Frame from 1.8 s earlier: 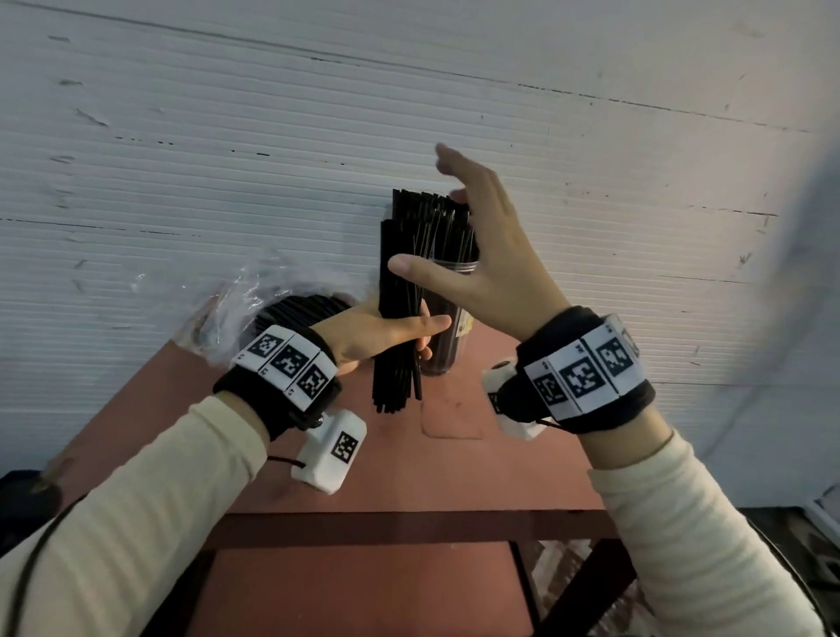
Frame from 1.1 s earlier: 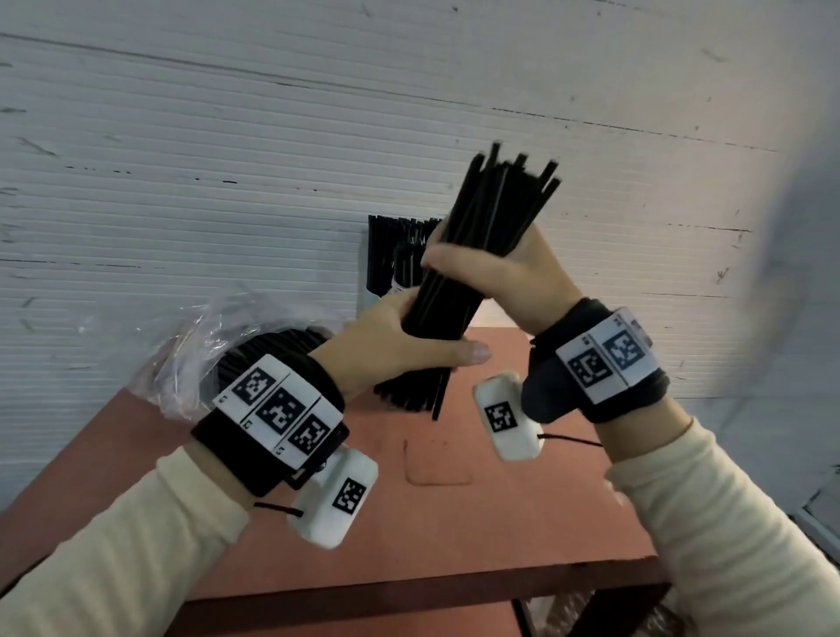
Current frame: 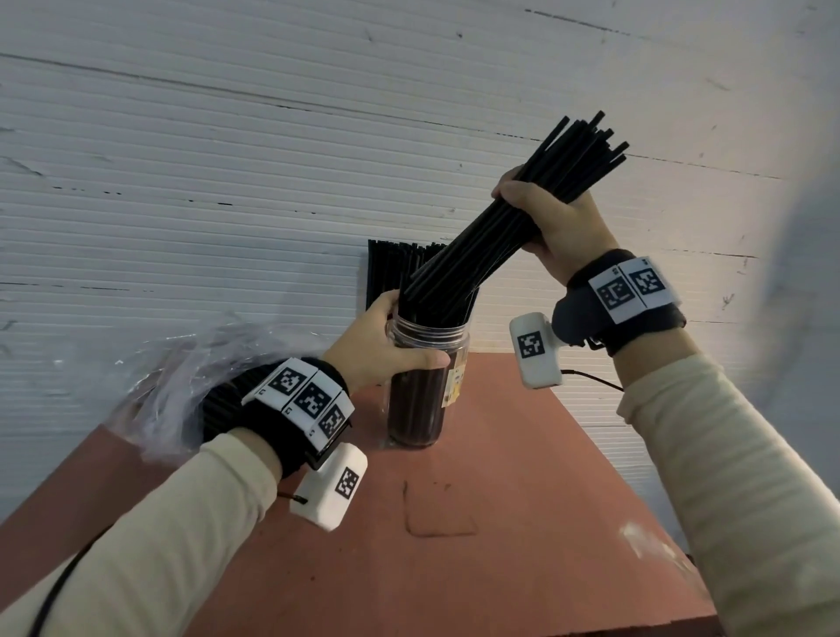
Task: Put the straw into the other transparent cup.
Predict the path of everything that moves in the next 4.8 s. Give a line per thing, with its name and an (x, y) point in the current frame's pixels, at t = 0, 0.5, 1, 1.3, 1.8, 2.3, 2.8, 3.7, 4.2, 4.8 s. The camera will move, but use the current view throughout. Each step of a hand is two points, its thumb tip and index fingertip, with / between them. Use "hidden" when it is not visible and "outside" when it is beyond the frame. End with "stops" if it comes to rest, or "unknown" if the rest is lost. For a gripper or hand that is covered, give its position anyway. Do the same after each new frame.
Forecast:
bundle of black straws: (503, 223) (500, 207) (455, 266) (439, 305) hidden hidden hidden hidden hidden hidden
bundle of black straws: hidden hidden hidden hidden hidden hidden hidden (261, 394) (275, 391) (341, 396)
left hand: (444, 357)/(417, 295) (447, 359)/(419, 296) (443, 357)/(415, 292) (444, 356)/(416, 294) (448, 357)/(410, 296) (330, 335)/(342, 282) (227, 407)/(249, 343) (192, 367)/(222, 311) (200, 373)/(226, 314) (338, 439)/(347, 382)
right hand: (496, 191)/(495, 195) (487, 172)/(486, 177) (429, 249)/(439, 253) (411, 281)/(433, 233) (415, 280)/(411, 224) (366, 287)/(358, 276) (265, 405)/(272, 382) (263, 403)/(249, 400) (278, 406)/(249, 400) (345, 432)/(309, 420)

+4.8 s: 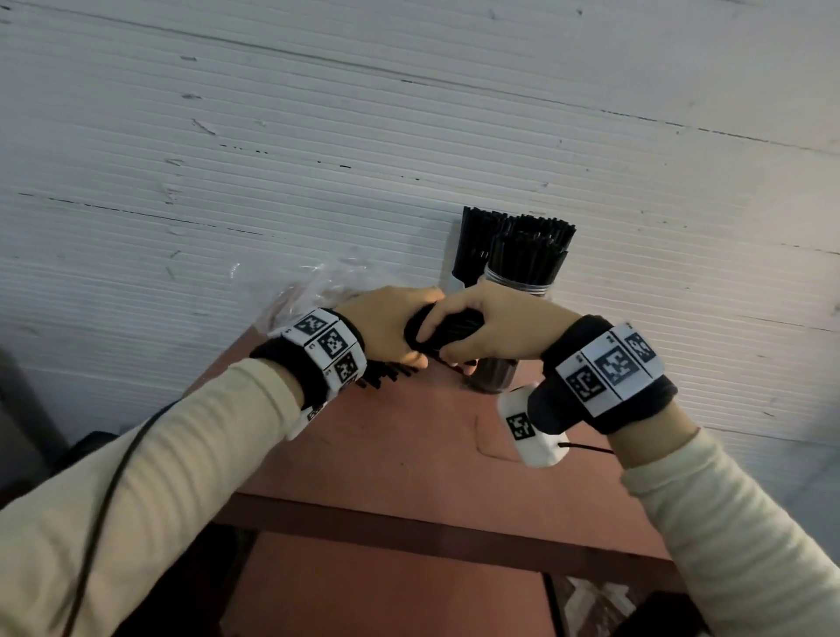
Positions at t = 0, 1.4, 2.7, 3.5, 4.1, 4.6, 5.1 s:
bundle of black straws: (440, 328) (466, 336) (516, 324) (595, 183) (568, 202) (527, 260) hidden
left hand: (430, 366)/(441, 322) (505, 376)/(501, 363) (549, 372)/(527, 370) (534, 315)/(504, 261) stops
right hand: (444, 353)/(418, 339) (470, 286)/(455, 256) (495, 305)/(510, 307) (580, 158)/(588, 159) (542, 193)/(554, 195) (534, 195)/(577, 128) (519, 204)/(529, 146)

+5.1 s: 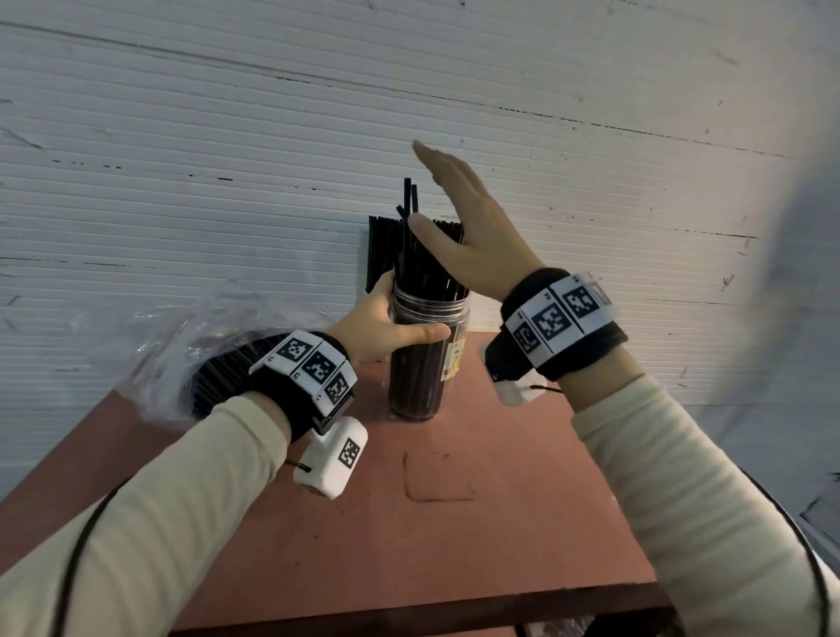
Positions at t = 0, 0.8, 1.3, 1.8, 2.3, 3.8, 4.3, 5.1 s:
bundle of black straws: hidden hidden hidden hidden hidden (252, 368) (266, 364) (318, 371)
left hand: (448, 330)/(417, 273) (441, 336)/(416, 274) (444, 337)/(415, 275) (403, 331)/(374, 271) (225, 349)/(244, 311) (200, 347)/(216, 295) (216, 339)/(214, 281) (316, 405)/(330, 327)
right hand: (415, 213)/(418, 147) (419, 244)/(407, 222) (419, 247)/(408, 231) (405, 238)/(409, 186) (253, 385)/(263, 374) (251, 384)/(214, 366) (255, 381)/(233, 363) (324, 389)/(293, 374)

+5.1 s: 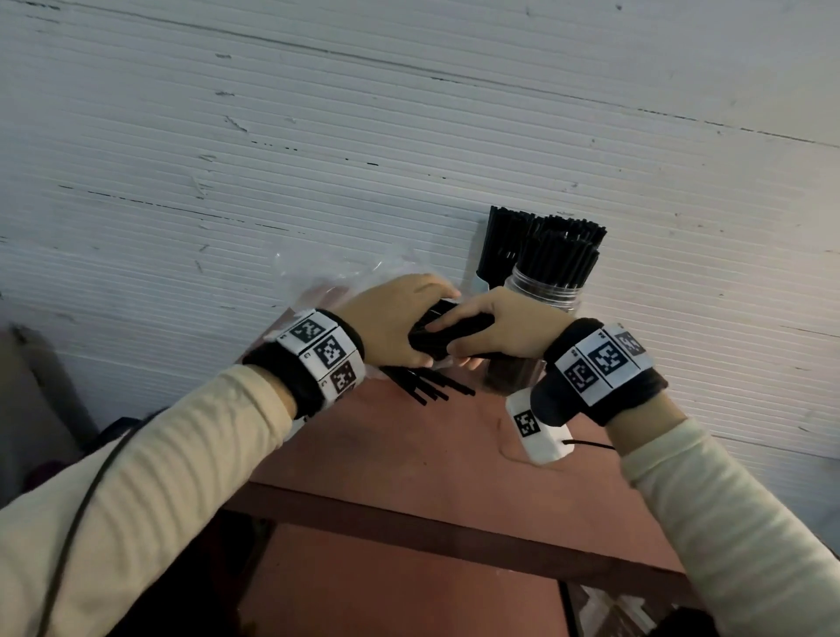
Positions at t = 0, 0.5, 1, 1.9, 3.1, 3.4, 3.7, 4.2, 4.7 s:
bundle of black straws: (444, 331) (478, 336) (494, 286) (589, 319) (601, 337) (605, 313) (677, 181) (633, 194) (626, 200)
left hand: (437, 360)/(456, 297) (474, 357)/(486, 318) (506, 304)/(493, 305) (628, 336)/(615, 329) (641, 378)/(624, 387) (632, 364)/(619, 343) (591, 310)/(527, 222) (570, 315)/(550, 267) (575, 306)/(551, 255)
right hand: (449, 346)/(426, 330) (476, 357)/(453, 337) (538, 243)/(526, 207) (586, 222)/(589, 191) (575, 331)/(579, 278) (573, 295)/(581, 299) (647, 157)/(653, 164) (616, 171)/(620, 174) (610, 175)/(614, 180)

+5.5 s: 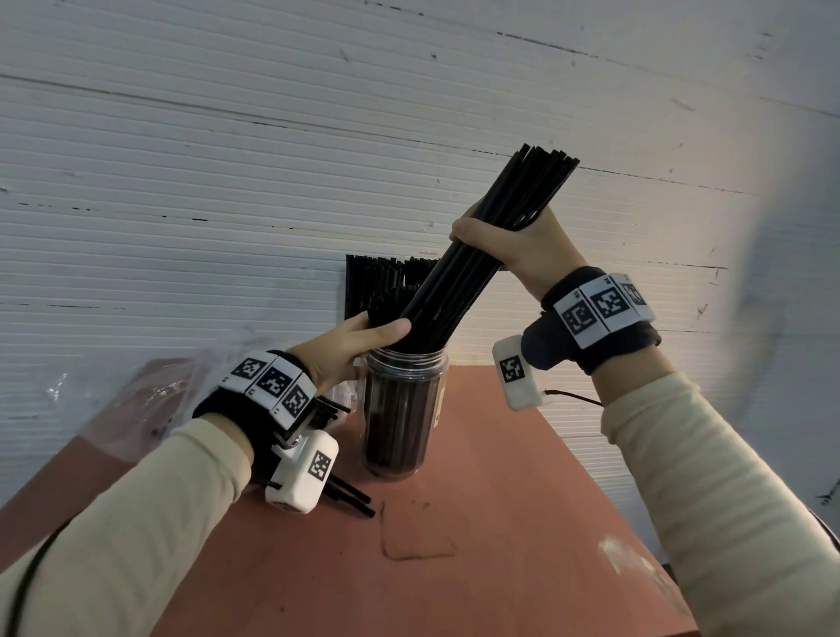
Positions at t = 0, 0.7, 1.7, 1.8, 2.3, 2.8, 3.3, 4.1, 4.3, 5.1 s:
bundle of black straws: (479, 250) (430, 311) hidden hidden hidden hidden hidden hidden hidden hidden
left hand: (415, 332)/(418, 319) (425, 379)/(402, 316) (416, 363)/(391, 321) (416, 363)/(391, 321) (431, 361)/(391, 318) (405, 355)/(378, 312) (246, 411)/(252, 361) (157, 410)/(207, 355) (166, 414)/(217, 353) (179, 413)/(220, 350)
right hand: (454, 228)/(459, 231) (392, 302)/(401, 300) (401, 306)/(398, 267) (400, 310)/(399, 272) (395, 313)/(398, 280) (393, 302)/(387, 272) (312, 519)/(320, 453) (232, 455)/(264, 423) (186, 474)/(241, 415) (232, 473)/(219, 444)

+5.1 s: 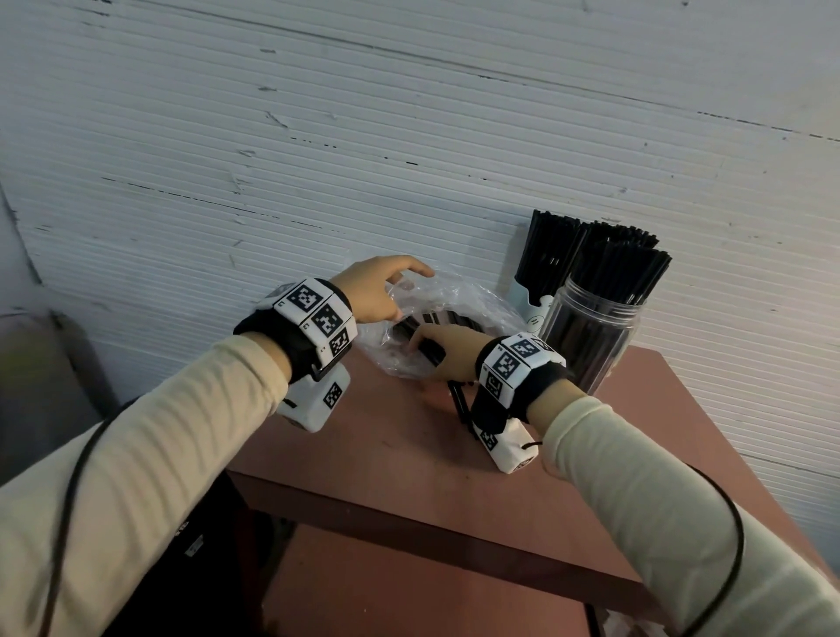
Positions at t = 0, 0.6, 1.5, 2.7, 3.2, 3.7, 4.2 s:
bundle of black straws: (437, 355) (474, 346) (577, 313) (553, 356) (559, 344) (629, 342) (782, 201)
left hand: (396, 316)/(431, 273) (403, 307)/(430, 253) (558, 333)/(564, 331) (600, 363)/(597, 358) (608, 354)/(550, 386) (657, 408)/(640, 383) (642, 320)/(589, 232)
right hand: (423, 373)/(413, 349) (462, 366)/(439, 339) (617, 243)/(547, 299) (572, 294)/(548, 284) (578, 279)/(591, 226) (587, 333)/(591, 337) (751, 173)/(748, 197)

